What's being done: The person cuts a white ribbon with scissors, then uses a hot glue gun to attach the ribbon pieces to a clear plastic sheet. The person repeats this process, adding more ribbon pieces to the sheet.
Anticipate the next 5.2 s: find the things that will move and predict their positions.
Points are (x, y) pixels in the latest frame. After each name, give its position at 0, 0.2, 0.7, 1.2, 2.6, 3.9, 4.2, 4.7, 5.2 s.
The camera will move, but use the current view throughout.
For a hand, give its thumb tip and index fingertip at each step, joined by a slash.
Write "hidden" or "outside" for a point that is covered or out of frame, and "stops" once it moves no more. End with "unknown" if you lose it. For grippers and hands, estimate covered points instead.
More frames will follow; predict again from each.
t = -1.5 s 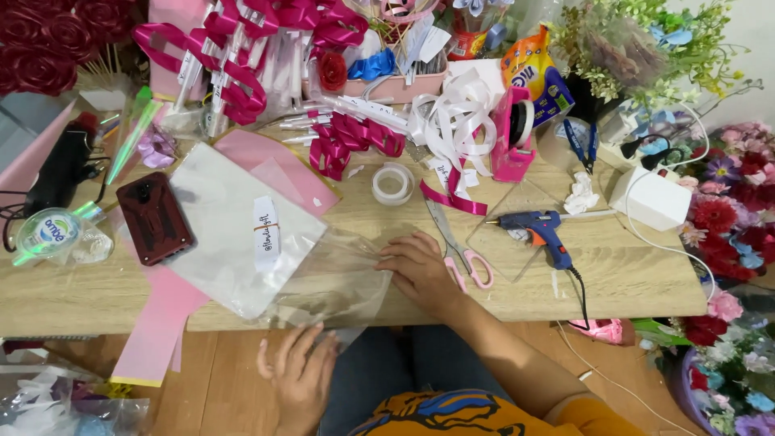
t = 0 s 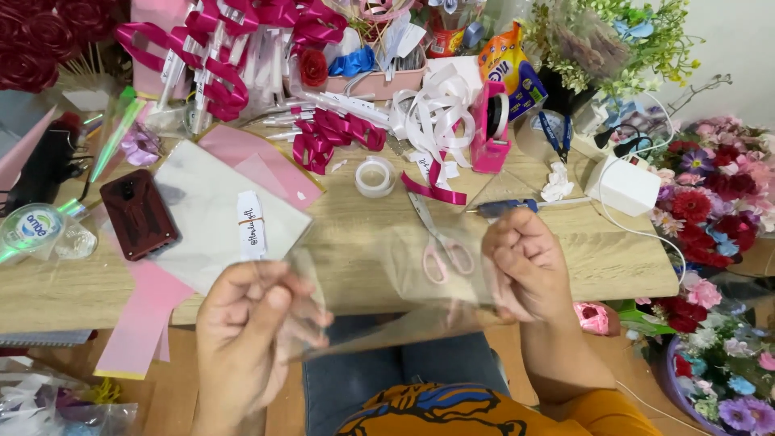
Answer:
pink-handled scissors: (436, 237) (436, 237) (436, 237) (436, 237) (447, 227) (416, 200) (421, 208) (426, 217) (437, 216)
clear plastic sheet: (394, 285) (377, 296) (362, 297) (361, 283) (378, 254) (380, 247) stops
left hand: (281, 295)/(286, 271) (293, 231)/(289, 219) (312, 238)/(304, 226) (370, 299)/(360, 270) (397, 318)/(384, 267) (402, 243)/(400, 237) (388, 199)/(386, 202) (405, 166)/(402, 154) (409, 150)/(414, 158)
right hand: (500, 253)/(501, 234) (452, 222)/(463, 208) (410, 243)/(413, 232) (414, 240)/(411, 228) (463, 264)/(468, 270) (431, 290)/(439, 284) (430, 278)/(441, 263) stops

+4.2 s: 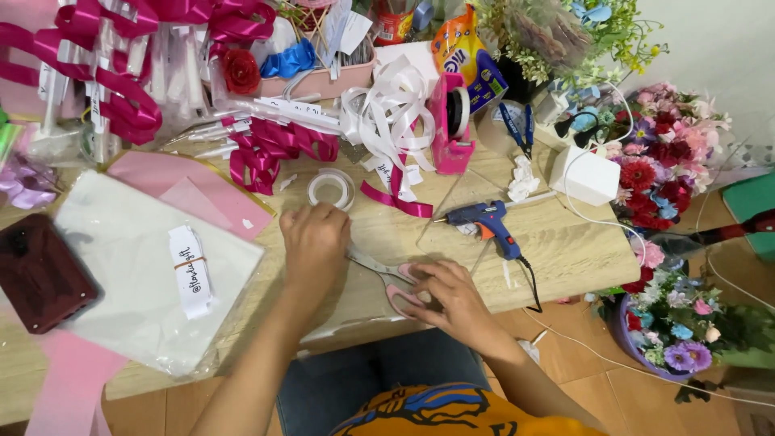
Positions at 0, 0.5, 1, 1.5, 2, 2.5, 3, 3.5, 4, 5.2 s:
pink-handled scissors: (387, 272) (389, 273) (395, 272) (388, 273) (381, 288) stops
white ribbon strip: hidden hidden hidden (404, 108) (412, 260) (437, 287) (427, 262) (412, 276) (380, 254) (365, 266)
left hand: (347, 223)/(345, 226) (362, 177)/(357, 164) (365, 164)/(371, 171) (374, 101)/(377, 94) (470, 353)/(479, 351) (315, 271)/(319, 268) (403, 328)/(375, 237) (411, 314)/(402, 272) (380, 284)/(385, 280) (372, 280)/(370, 285)
right hand: (403, 311)/(413, 292) (402, 302)/(411, 290) (404, 303)/(412, 288) (400, 303)/(412, 287) (437, 346)/(435, 315) (529, 323)/(515, 334) (428, 281)/(408, 262) (409, 241)/(399, 216) (378, 294)/(376, 254) (346, 250)/(334, 244)

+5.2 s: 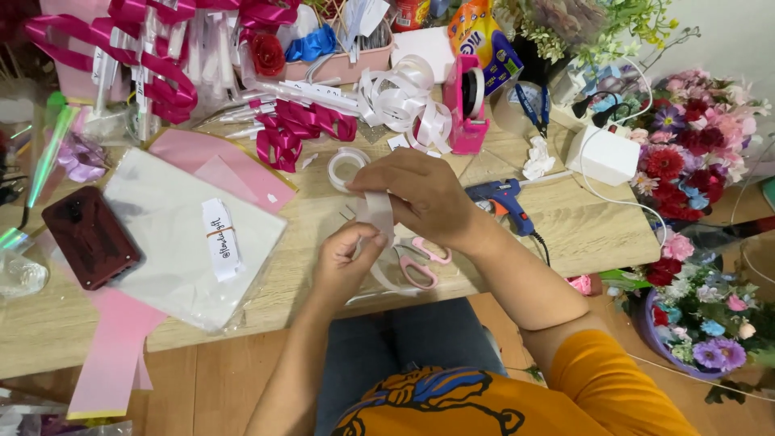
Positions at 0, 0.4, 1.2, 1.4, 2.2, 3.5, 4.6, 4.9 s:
white ribbon strip: (380, 218) (375, 198) (398, 196) (397, 198) (400, 214) (399, 251) (392, 288) (399, 275)
left hand: (387, 238)/(385, 242) (363, 231)/(369, 237) (377, 241)/(386, 241) (375, 240)/(383, 243) (373, 251)/(379, 255) (360, 286)/(359, 295) (430, 300)/(418, 260) (407, 283)/(415, 257)
right hand: (362, 193)/(351, 188) (398, 142)/(376, 135) (421, 129)/(407, 123) (426, 133)/(411, 123) (436, 167)/(424, 154) (441, 219)/(432, 175) (399, 280)/(376, 264) (399, 279)/(381, 257)

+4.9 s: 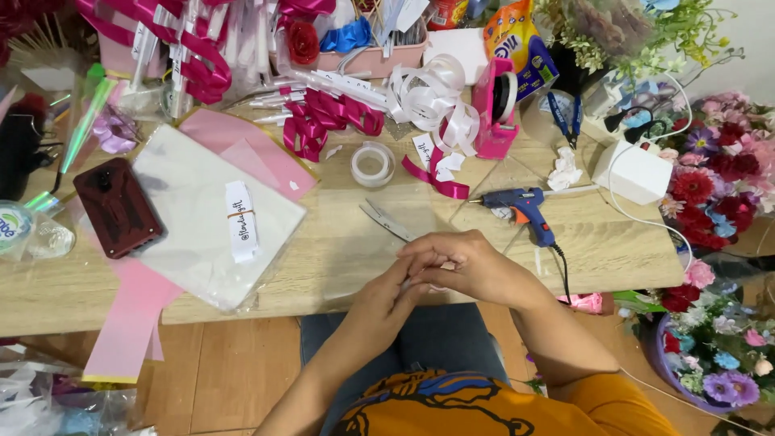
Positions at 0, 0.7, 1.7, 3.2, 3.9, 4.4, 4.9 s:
pink-handled scissors: (398, 230) (417, 234) (428, 247) (410, 279) (439, 266) (465, 233) (465, 234)
white ribbon strip: (418, 274) (387, 258) (335, 282) (365, 271) (384, 282) (338, 277) (349, 273)
left hand: (426, 283)/(435, 257) (383, 263)/(393, 269) (321, 238)/(335, 234) (369, 246)/(369, 265) (392, 266)/(390, 285) (332, 252)/(347, 251) (343, 247)/(359, 244)
right hand: (418, 278)/(402, 254) (420, 254)/(414, 240) (453, 275)/(453, 267) (462, 311)/(422, 323) (488, 301)/(440, 312) (471, 271)/(488, 259) (468, 271)/(490, 254)

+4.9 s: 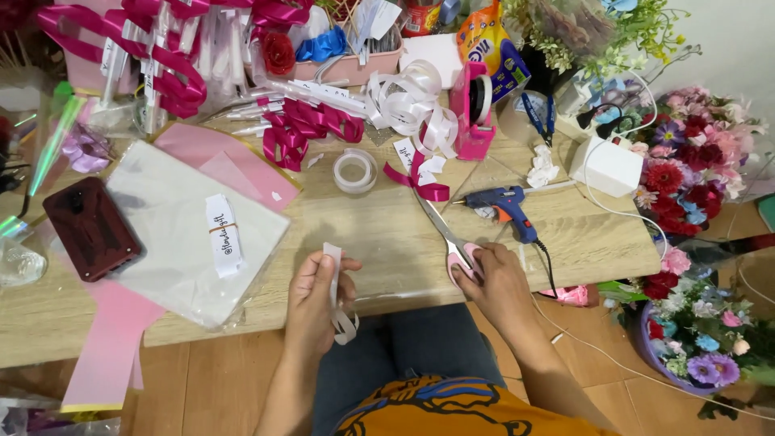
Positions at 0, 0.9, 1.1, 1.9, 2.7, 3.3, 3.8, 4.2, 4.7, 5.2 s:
pink-handled scissors: (449, 237) (449, 243) (449, 243) (449, 243) (449, 243) (451, 239) (448, 242) (457, 204) (434, 128) (433, 128)
white ribbon strip: (334, 285) (374, 287) (372, 254) (327, 242) (364, 251) (387, 244) (369, 248) (368, 248) (372, 248) (375, 246)
white ribbon strip: hidden hidden hidden (377, 136) (362, 144) stops
left hand: (326, 258)/(343, 254) (352, 257)/(369, 251) (352, 257)/(364, 243) (335, 268)/(333, 257) (367, 273)/(372, 263) (386, 256)/(387, 240) (370, 256)/(368, 240) (368, 254)/(367, 240) (371, 258)/(371, 242) (373, 259)/(374, 245)
right hand: (454, 274)/(475, 256) (383, 303)/(386, 306) (390, 289)/(390, 291) (400, 127)/(401, 131) (480, 211)/(483, 202) (454, 268)/(465, 240) (454, 271)/(458, 242) (469, 221)/(468, 194) (434, 135)/(433, 120) (389, 215)/(394, 205)

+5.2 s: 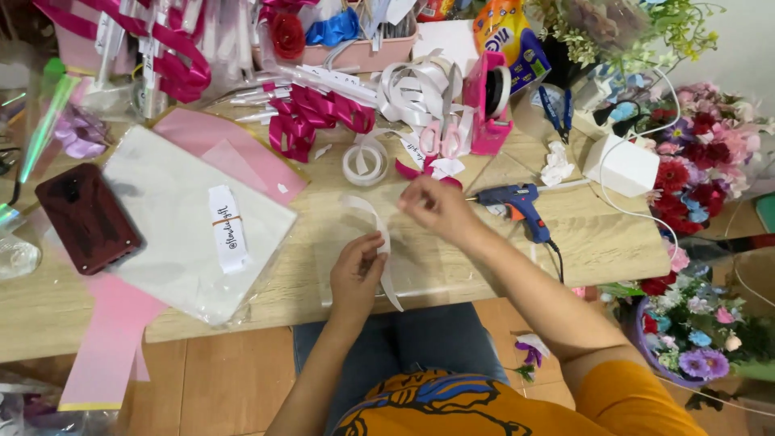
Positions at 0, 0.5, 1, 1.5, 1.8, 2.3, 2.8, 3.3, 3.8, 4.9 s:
white ribbon strip: (384, 242) (394, 233) (434, 222) (433, 226) (455, 208) (444, 217) (418, 246) (413, 243) (404, 242) (413, 242)
left hand: (382, 256)/(383, 241) (377, 251)/(375, 244) (400, 245)/(391, 232) (417, 212)/(422, 202) (435, 215)/(431, 204) (428, 232)/(439, 212) (406, 260)/(405, 235) (406, 263)/(396, 250) (406, 257)/(395, 253) (411, 253)/(418, 239)
right hand: (399, 211)/(404, 201) (406, 203)/(403, 194) (430, 220)/(427, 208) (455, 239)/(439, 236) (478, 243)/(471, 209) (456, 241)/(461, 219) (440, 239)/(441, 227) (440, 233)/(439, 220) (419, 236)/(416, 231) (521, 221)/(540, 213)

